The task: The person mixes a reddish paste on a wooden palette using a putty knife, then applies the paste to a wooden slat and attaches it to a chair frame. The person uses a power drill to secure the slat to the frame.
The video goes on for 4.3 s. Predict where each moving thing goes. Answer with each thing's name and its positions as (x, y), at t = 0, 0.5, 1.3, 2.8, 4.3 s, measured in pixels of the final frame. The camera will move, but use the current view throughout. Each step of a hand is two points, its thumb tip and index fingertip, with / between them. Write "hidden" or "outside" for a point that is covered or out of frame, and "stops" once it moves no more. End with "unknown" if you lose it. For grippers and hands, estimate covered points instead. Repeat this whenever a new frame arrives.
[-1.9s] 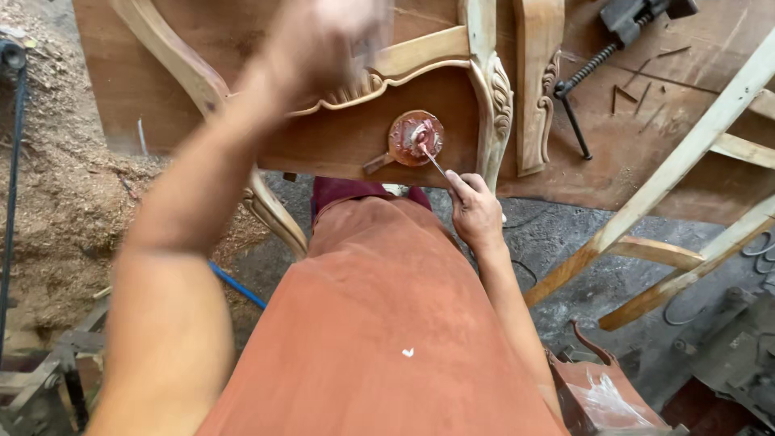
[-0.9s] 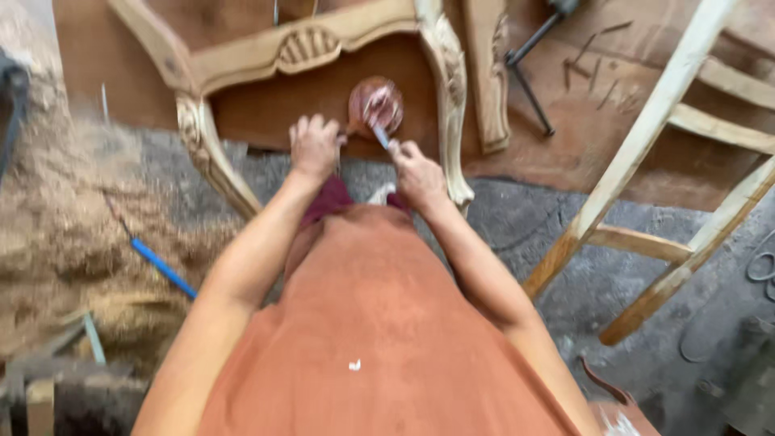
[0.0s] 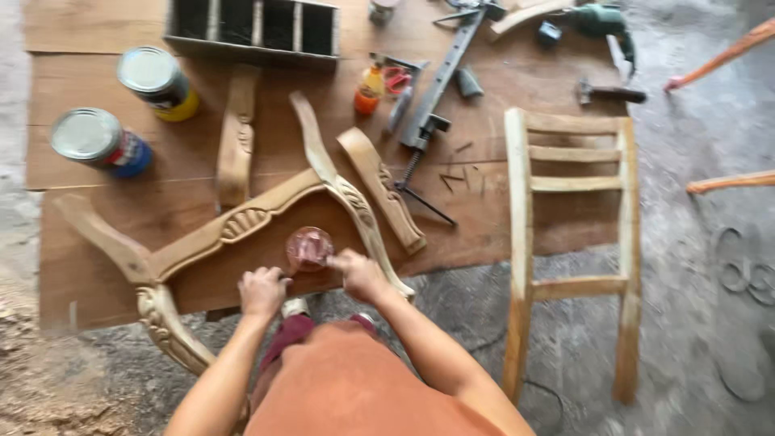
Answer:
metal putty knife: (331, 260) (309, 268) (307, 276) (321, 265) (338, 263)
right hand: (343, 270)/(324, 256) (326, 276)/(310, 259) (322, 282)/(310, 267) (340, 279)/(322, 263) (345, 276)/(334, 264)

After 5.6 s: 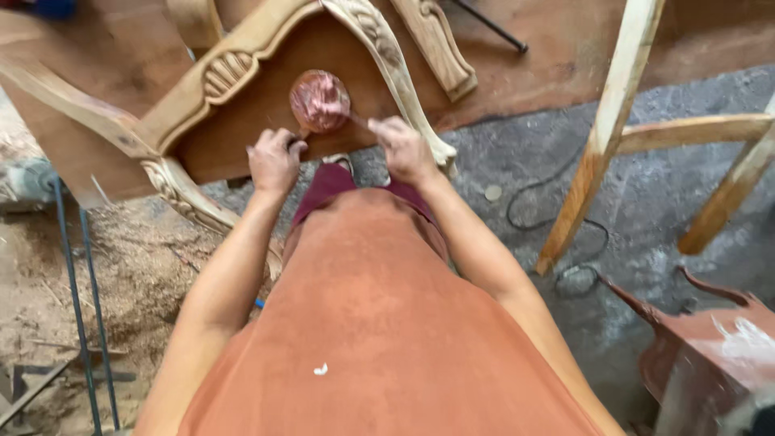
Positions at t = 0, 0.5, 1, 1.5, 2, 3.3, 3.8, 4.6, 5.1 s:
round wooden palette with reddish paste: (318, 102) (323, 101) (315, 99) (319, 101) (334, 99) (336, 100) (337, 97) stops
metal putty knife: (360, 121) (356, 131) (334, 129) (353, 83) (384, 105) (359, 128) (363, 109) (363, 121) (363, 111)
left hand: (306, 136)/(296, 134) (310, 137)/(300, 135) (303, 137)/(295, 134) (309, 132)/(299, 130) (322, 131)/(312, 129) (323, 132)/(313, 130) (325, 131)/(313, 128) stops
right hand: (374, 133)/(361, 115) (367, 139)/(353, 122) (354, 140)/(339, 115) (364, 118)/(347, 96) (399, 119)/(377, 102) (378, 141)/(363, 123) (388, 116)/(365, 105) (377, 128)/(358, 111) (388, 110)/(368, 102)

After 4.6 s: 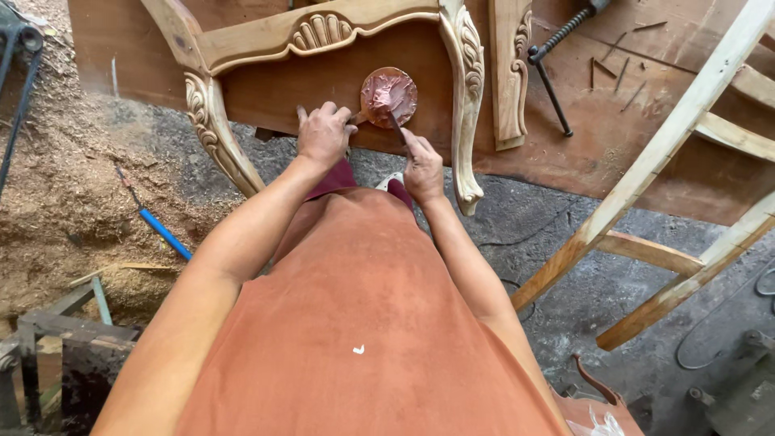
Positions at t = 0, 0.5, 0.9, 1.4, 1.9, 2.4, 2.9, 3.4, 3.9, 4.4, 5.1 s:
metal putty knife: (398, 128) (402, 120) (426, 115) (422, 114) (402, 127) (400, 108) (420, 105) (399, 133) (391, 119) (418, 105) (396, 133)
right hand: (408, 140)/(399, 118) (426, 130)/(411, 114) (431, 126)/(424, 108) (426, 128)/(422, 100) (417, 138)/(407, 113) (425, 139)/(411, 114) (425, 132)/(408, 114) (415, 136)/(404, 121) (424, 135)/(406, 120) (426, 126)/(414, 109) (403, 144)/(399, 123)

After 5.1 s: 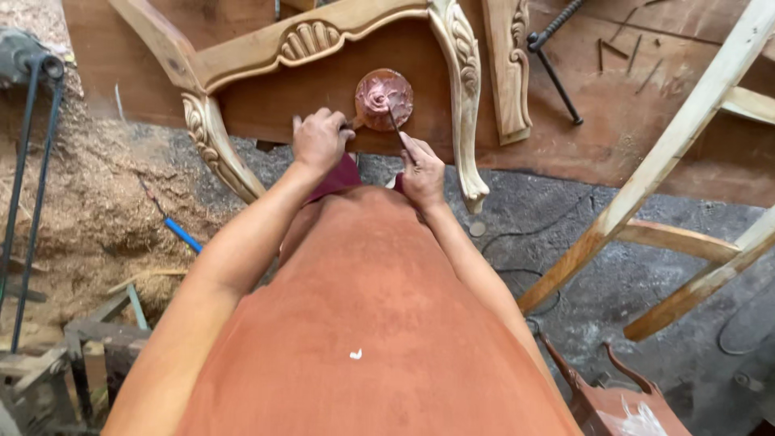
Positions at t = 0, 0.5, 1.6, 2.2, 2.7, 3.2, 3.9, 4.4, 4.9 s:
round wooden palette with reddish paste: (383, 101) (384, 100) (393, 98) (408, 99) (428, 77) (439, 72) (466, 102) (471, 113) (462, 125)
metal putty knife: (398, 132) (412, 117) (427, 112) (427, 127) (456, 126) (483, 140) (492, 141) (511, 152) (495, 161)
left hand: (359, 128)/(348, 122) (359, 128)/(348, 121) (379, 128)/(363, 111) (403, 134)/(397, 133) (412, 126)/(408, 123) (421, 125)/(420, 116) (433, 149)/(444, 131) (430, 154)/(449, 134) (420, 162)/(442, 140)
right hand: (407, 142)/(401, 122) (425, 131)/(413, 113) (440, 145)/(432, 112) (428, 161)/(440, 131) (462, 158)/(459, 137) (476, 169)/(478, 143) (498, 173)/(509, 146) (511, 188)/(519, 160) (510, 203)/(523, 169)

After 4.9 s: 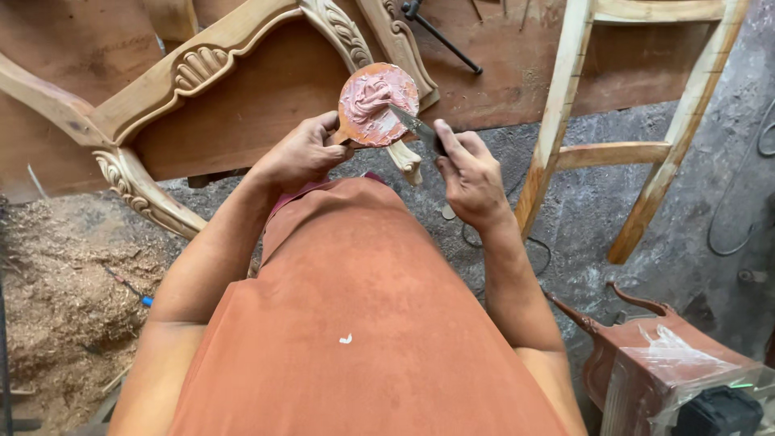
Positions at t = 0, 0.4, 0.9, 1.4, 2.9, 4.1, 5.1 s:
round wooden palette with reddish paste: (378, 105) (367, 97) (410, 161) (410, 177) (548, 311) (715, 246) (770, 146)
metal putty knife: (418, 127) (450, 143) (446, 175) (465, 214) (536, 329) (714, 277) outside
left hand: (351, 152)/(366, 126) (337, 148)/(350, 122) (370, 196)/(393, 172) (361, 202)/(389, 179) (496, 289)/(514, 291) (648, 248)/(658, 236) (703, 173)/(702, 159)
right hand: (447, 162)/(444, 126) (463, 171)/(455, 145) (466, 195)/(454, 182) (480, 234)/(469, 215) (540, 354)/(534, 338) (719, 294)/(729, 278) outside

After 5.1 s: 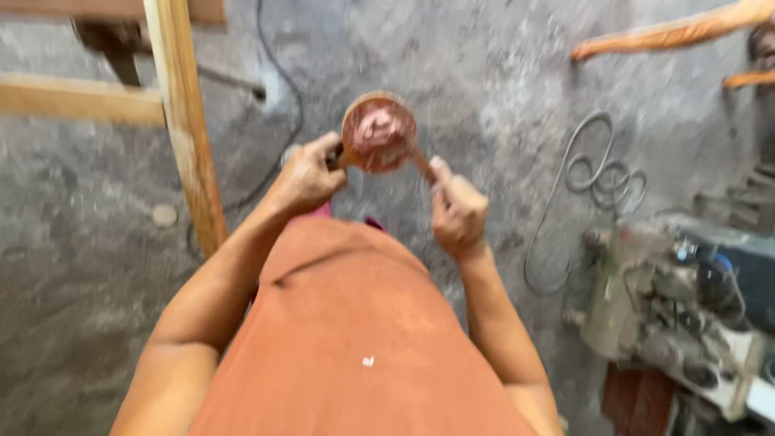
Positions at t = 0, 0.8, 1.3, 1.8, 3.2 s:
round wooden palette with reddish paste: (378, 132) outside outside outside outside
metal putty knife: (423, 163) outside outside outside outside
left hand: (338, 171)/(343, 151) (370, 29)/(355, 13) outside outside outside
right hand: (441, 184)/(437, 158) outside outside outside outside

